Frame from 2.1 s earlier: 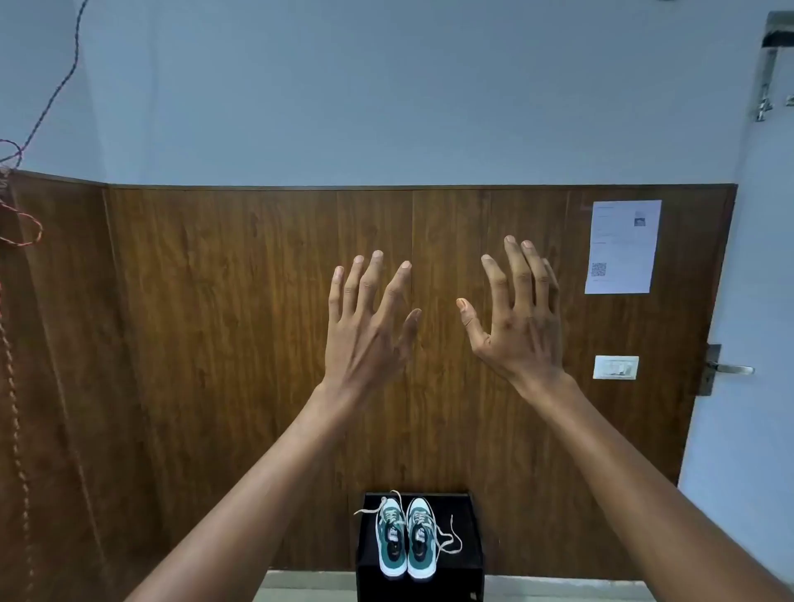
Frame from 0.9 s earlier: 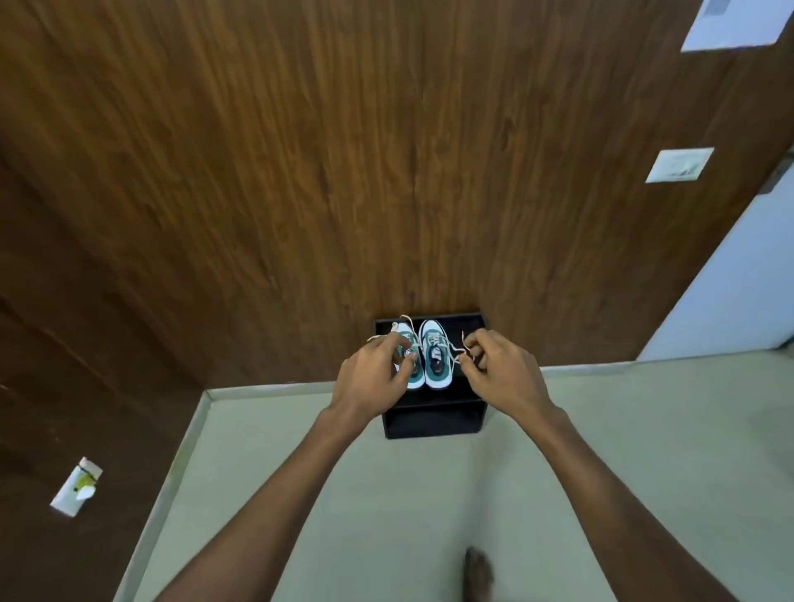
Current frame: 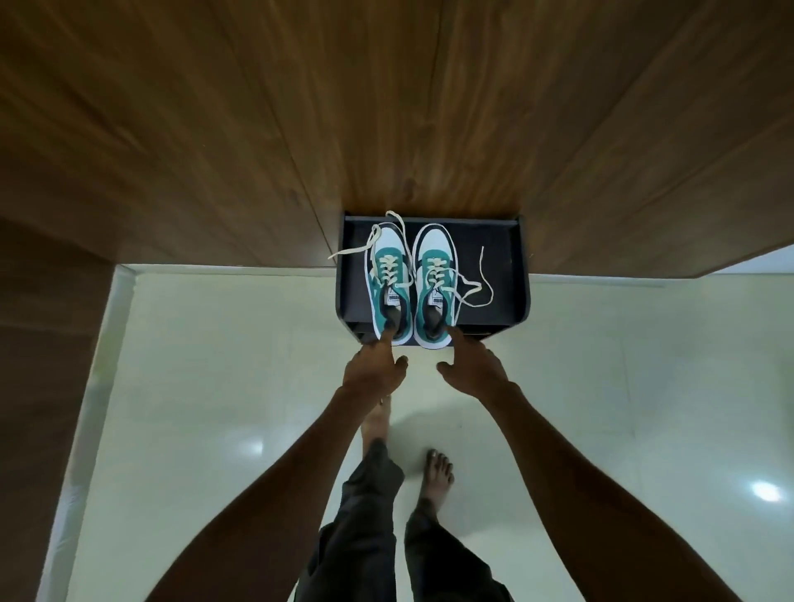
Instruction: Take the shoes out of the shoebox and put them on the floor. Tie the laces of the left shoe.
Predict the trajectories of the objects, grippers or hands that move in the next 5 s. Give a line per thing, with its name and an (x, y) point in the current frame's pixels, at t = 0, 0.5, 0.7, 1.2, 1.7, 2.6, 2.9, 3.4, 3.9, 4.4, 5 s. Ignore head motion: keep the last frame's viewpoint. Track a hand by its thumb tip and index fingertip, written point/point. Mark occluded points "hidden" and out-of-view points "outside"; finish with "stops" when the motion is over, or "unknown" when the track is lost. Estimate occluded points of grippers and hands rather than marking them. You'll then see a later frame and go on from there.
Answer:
teal and white sneaker: (390, 282) (390, 280) (398, 312) (412, 442) (393, 408) (392, 428) (394, 426) (394, 428) (393, 441) (392, 440) (393, 434)
teal and white sneaker: (434, 285) (437, 281) (446, 308) (461, 453) (418, 427) (401, 497) stops
left hand: (407, 358)/(394, 326) (412, 323)/(406, 322) (425, 357)/(418, 347) (434, 515)/(428, 485) (397, 449)/(394, 443) (398, 442)/(392, 432) (389, 406)/(385, 412) (387, 410)/(390, 408) (389, 405)/(396, 404) (389, 408)/(398, 400) (400, 414)/(396, 407)
right hand: (438, 366)/(448, 328) (435, 323)/(434, 312) (454, 363)/(453, 352) (467, 516)/(470, 501) (418, 448)/(420, 445) (419, 424)/(427, 427) (403, 414)/(408, 410) (397, 408)/(394, 401) (408, 414)/(404, 408) (391, 411)/(392, 406) (402, 399)/(404, 399)

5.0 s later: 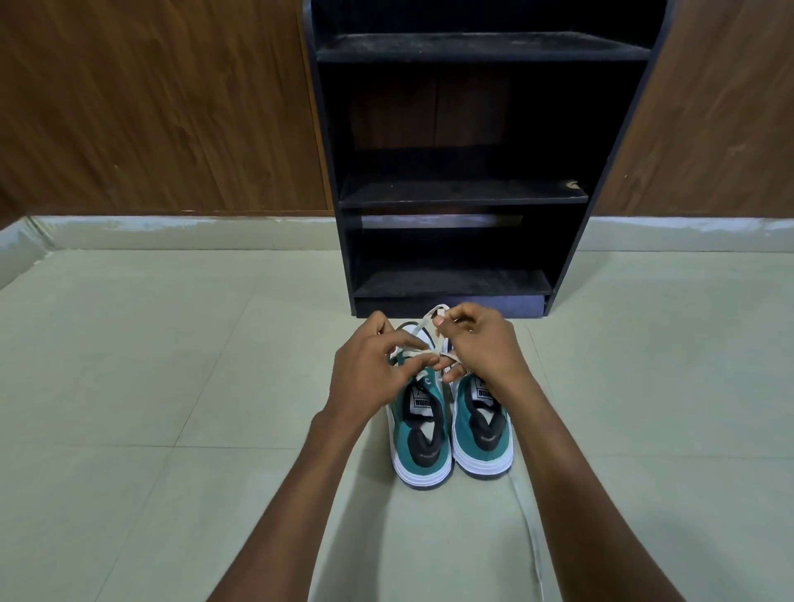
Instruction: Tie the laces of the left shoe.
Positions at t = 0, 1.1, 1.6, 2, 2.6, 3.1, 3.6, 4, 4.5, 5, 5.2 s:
teal and white sneaker: (421, 407) (418, 407) (421, 408) (419, 406) (419, 405) (408, 412) (404, 415) (395, 421) (398, 425) stops
left hand: (434, 358)/(424, 344) (410, 329)/(412, 353) (415, 332)/(421, 346) (409, 349)/(406, 348) (385, 380)/(392, 366) (388, 358)/(403, 372) (376, 344)/(394, 340) (381, 342)/(399, 348) (388, 338)/(403, 349) (388, 340)/(405, 360) (378, 339)/(384, 364)
right hand: (438, 315)/(441, 322) (461, 323)/(464, 336) (445, 357)/(432, 351) (444, 348)/(438, 351) (444, 381)/(442, 383) (425, 348)/(419, 363) (434, 367)/(425, 381) (420, 388)/(419, 415) (424, 410)/(424, 437) (436, 404)/(432, 434) (438, 385)/(425, 405)

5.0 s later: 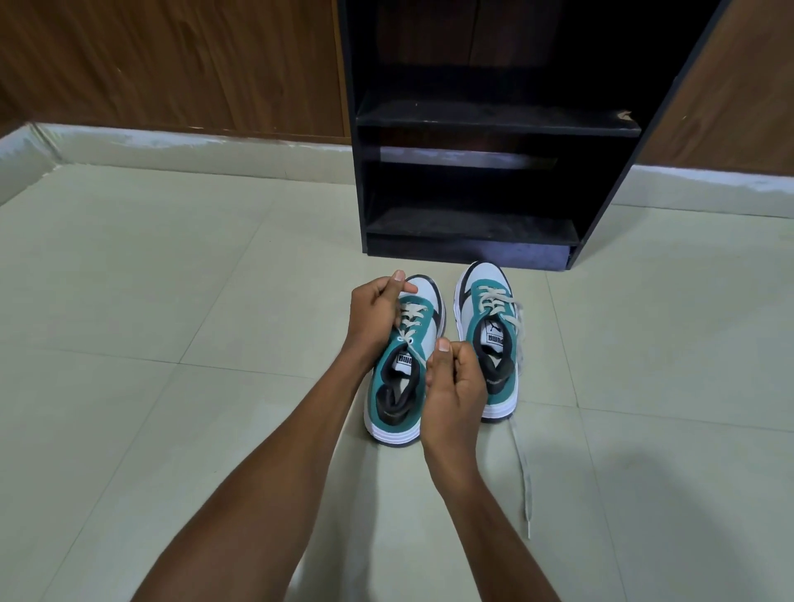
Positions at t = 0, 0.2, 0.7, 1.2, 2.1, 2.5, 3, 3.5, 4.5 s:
left hand: (398, 275)/(414, 298) (387, 272)/(391, 298) (391, 290)/(408, 288) (422, 307)/(416, 298) (402, 321)/(408, 320) (405, 305)/(392, 305) (401, 299)/(395, 301) (392, 291)/(398, 292) (404, 280)/(414, 281)
right hand: (443, 341)/(436, 370) (446, 322)/(431, 340) (428, 293)/(414, 290) (424, 302)/(423, 293) (426, 308)/(427, 301) (401, 318)/(422, 297) (416, 327)/(418, 321) (431, 332)/(422, 339) (414, 358)/(410, 374)

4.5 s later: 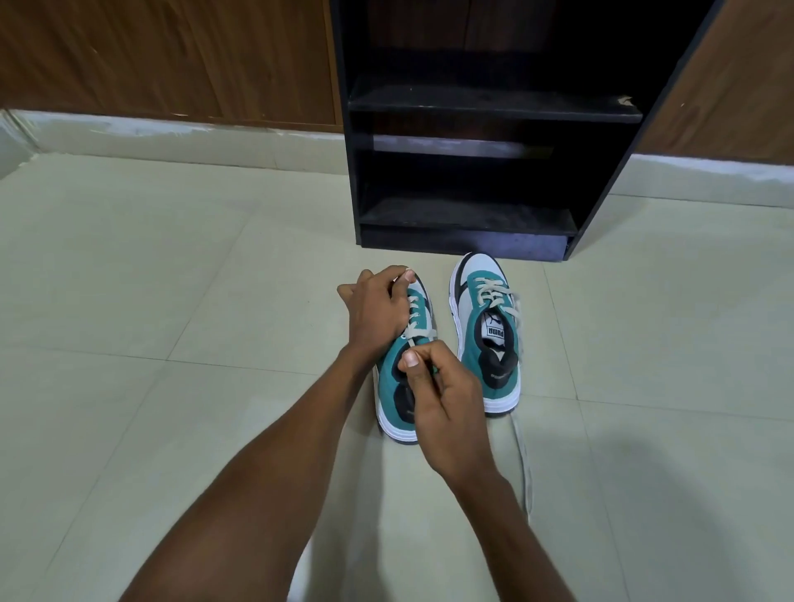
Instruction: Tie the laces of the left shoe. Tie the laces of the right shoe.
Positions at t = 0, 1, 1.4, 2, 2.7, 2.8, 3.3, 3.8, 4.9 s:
teal and white sneaker: (399, 357) (402, 358) (404, 353) (392, 388) (391, 331) stops
teal and white sneaker: (489, 333) (489, 333) (489, 333) (489, 333) (525, 355) (529, 355) (549, 354) stops
left hand: (400, 272)/(410, 273) (399, 272)/(403, 285) (396, 282)/(393, 288) (426, 284)/(432, 284) (501, 307)/(493, 325) (500, 302)/(500, 313) (499, 240)/(519, 244) (517, 270)/(512, 252) (513, 262)/(513, 294)
right hand: (413, 352)/(408, 369) (412, 360)/(411, 375) (408, 363)/(428, 341) (486, 306)/(490, 314) (515, 312)/(526, 359) (513, 316)/(520, 339) (535, 270)/(514, 270) (529, 253)/(503, 269) (535, 281)/(529, 269)

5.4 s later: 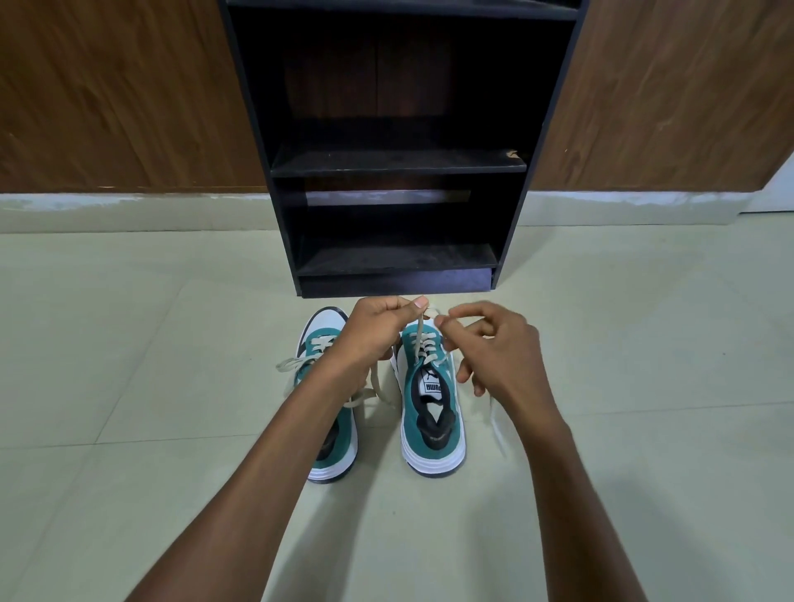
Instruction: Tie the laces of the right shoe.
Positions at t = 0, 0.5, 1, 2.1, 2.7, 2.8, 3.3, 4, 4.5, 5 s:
teal and white sneaker: (429, 391) (428, 388) (429, 389) (421, 390) (417, 395) (418, 396) (415, 401) (424, 403) stops
left hand: (427, 300)/(427, 321) (384, 344)/(367, 347) (401, 357)/(406, 353) (389, 298)/(393, 322) (409, 303)/(416, 309) (409, 301)/(415, 308) (414, 302)/(407, 334) (401, 305)/(401, 324) (417, 325)/(425, 313) (432, 346)/(427, 342)
right hand: (443, 315)/(449, 315) (483, 361)/(495, 372) (461, 372)/(453, 377) (453, 336)/(438, 339) (449, 358)/(436, 366) (452, 359)/(438, 368) (447, 375)/(436, 389) (464, 372)/(450, 386) (456, 326)/(445, 323) (445, 341)/(446, 326)

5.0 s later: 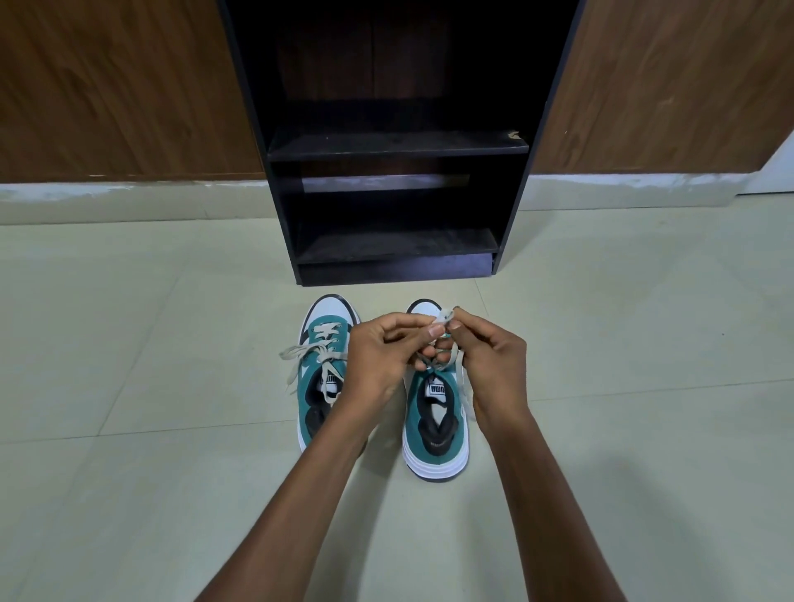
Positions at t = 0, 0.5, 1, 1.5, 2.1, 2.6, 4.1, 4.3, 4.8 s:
left hand: (437, 330)/(432, 326) (435, 335)/(420, 315) (441, 334)/(434, 331) (437, 346)/(427, 346) (428, 323)/(410, 328) (402, 310)/(393, 321) (396, 273)/(408, 287) (411, 290)/(422, 285) (421, 287)/(420, 310)
right hand: (450, 325)/(451, 310) (445, 343)/(432, 325) (450, 325)/(437, 328) (458, 326)/(466, 314) (455, 348)/(460, 355) (474, 332)/(453, 349) (490, 342)/(470, 365) (490, 339)/(468, 360) (464, 321)/(455, 350)

